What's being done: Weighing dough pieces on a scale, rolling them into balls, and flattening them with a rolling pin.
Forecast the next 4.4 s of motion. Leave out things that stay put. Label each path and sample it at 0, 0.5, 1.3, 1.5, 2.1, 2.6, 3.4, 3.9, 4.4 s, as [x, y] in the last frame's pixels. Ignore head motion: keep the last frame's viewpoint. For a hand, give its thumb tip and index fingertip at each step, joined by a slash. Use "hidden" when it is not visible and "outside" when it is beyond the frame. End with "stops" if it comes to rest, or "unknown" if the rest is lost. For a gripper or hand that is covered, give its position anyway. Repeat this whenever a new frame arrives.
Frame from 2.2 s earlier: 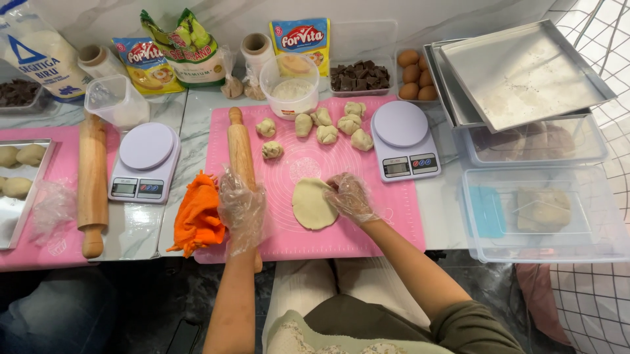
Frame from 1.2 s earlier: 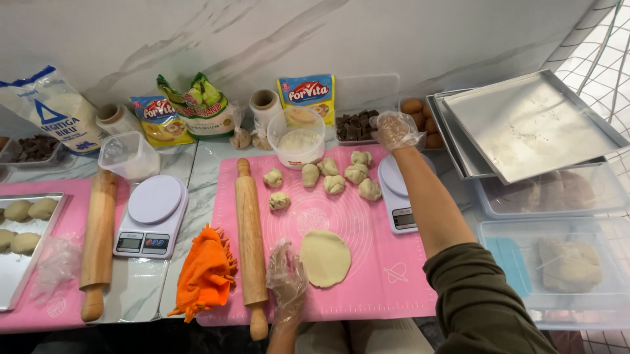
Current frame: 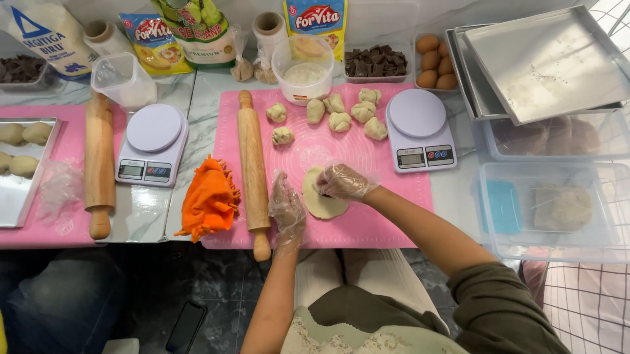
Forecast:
left hand: [288, 188]/[282, 173] [292, 177]/[294, 171] [314, 183]/[316, 176] [321, 187]/[322, 175] [323, 180]/[322, 173] [315, 184]/[310, 176] [310, 192]/[315, 183] [315, 193]/[321, 183] [319, 197]/[326, 186]
right hand: [323, 191]/[319, 188] [326, 180]/[322, 176] [331, 184]/[324, 180] [325, 179]/[323, 174] [337, 188]/[334, 183] [327, 188]/[327, 172] [329, 187]/[319, 182] [332, 181]/[329, 178] [334, 192]/[331, 188]

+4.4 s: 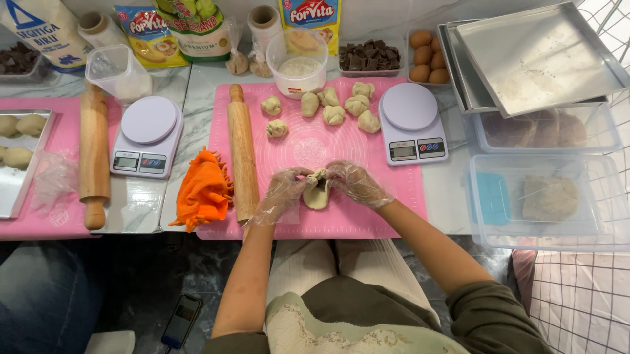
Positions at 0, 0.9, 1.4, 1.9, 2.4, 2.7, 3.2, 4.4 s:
left hand: [313, 185]/[319, 175] [314, 198]/[311, 192] [316, 187]/[312, 181] [314, 186]/[317, 174] [321, 191]/[317, 174] [320, 188]/[316, 178] [315, 185]/[316, 180] [300, 181]/[302, 175]
right hand: [328, 182]/[325, 178] [325, 180]/[319, 171] [326, 179]/[323, 173] [320, 198]/[323, 189] [327, 181]/[330, 177] [329, 182]/[328, 172] [327, 182]/[323, 177] [336, 175]/[329, 170]

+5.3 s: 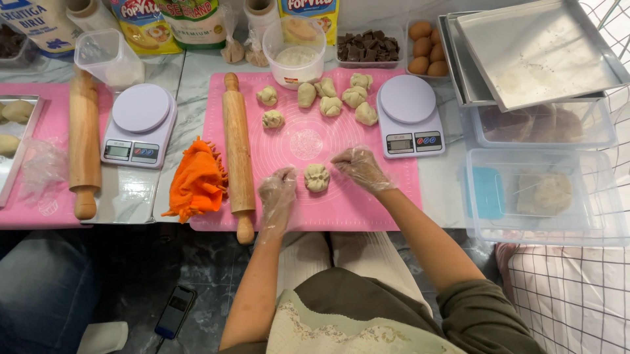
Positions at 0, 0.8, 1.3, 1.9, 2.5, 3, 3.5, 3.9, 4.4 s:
pale dough piece: [316, 177] [321, 181] [328, 173] [324, 185] [291, 119] [290, 124] [291, 132] [331, 148] [337, 146]
left hand: [295, 174]/[295, 172] [326, 187]/[316, 179] [292, 185]/[307, 164] [260, 195]/[280, 162] [275, 191]/[273, 174] [273, 186]/[273, 168] [272, 187]/[270, 166] stops
right hand: [333, 167]/[330, 163] [323, 187]/[327, 176] [344, 177]/[344, 164] [320, 198]/[318, 182] [293, 126]/[289, 111] [287, 132]/[289, 118] [283, 146]/[283, 133] [326, 154]/[324, 140] [294, 53]/[295, 52]

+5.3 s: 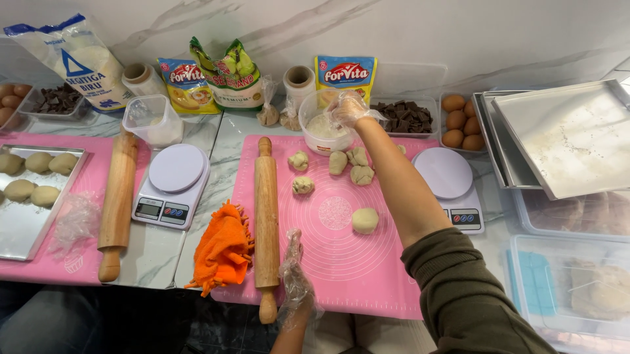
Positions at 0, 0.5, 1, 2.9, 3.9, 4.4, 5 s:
pale dough piece: [365, 220] [365, 220] [365, 220] [359, 232] [366, 235] [362, 238] [362, 247]
left hand: [292, 266]/[292, 239] [294, 264]/[291, 236] [295, 265]/[291, 238] [296, 257]/[292, 230] [361, 242]/[361, 221] [317, 246]/[315, 228] [300, 259]/[309, 239]
right hand: [331, 121]/[326, 119] [337, 122]/[331, 110] [322, 188]/[323, 183] [357, 227]/[357, 210] [372, 230]/[362, 217] [353, 247]/[358, 224] [360, 256]/[351, 238]

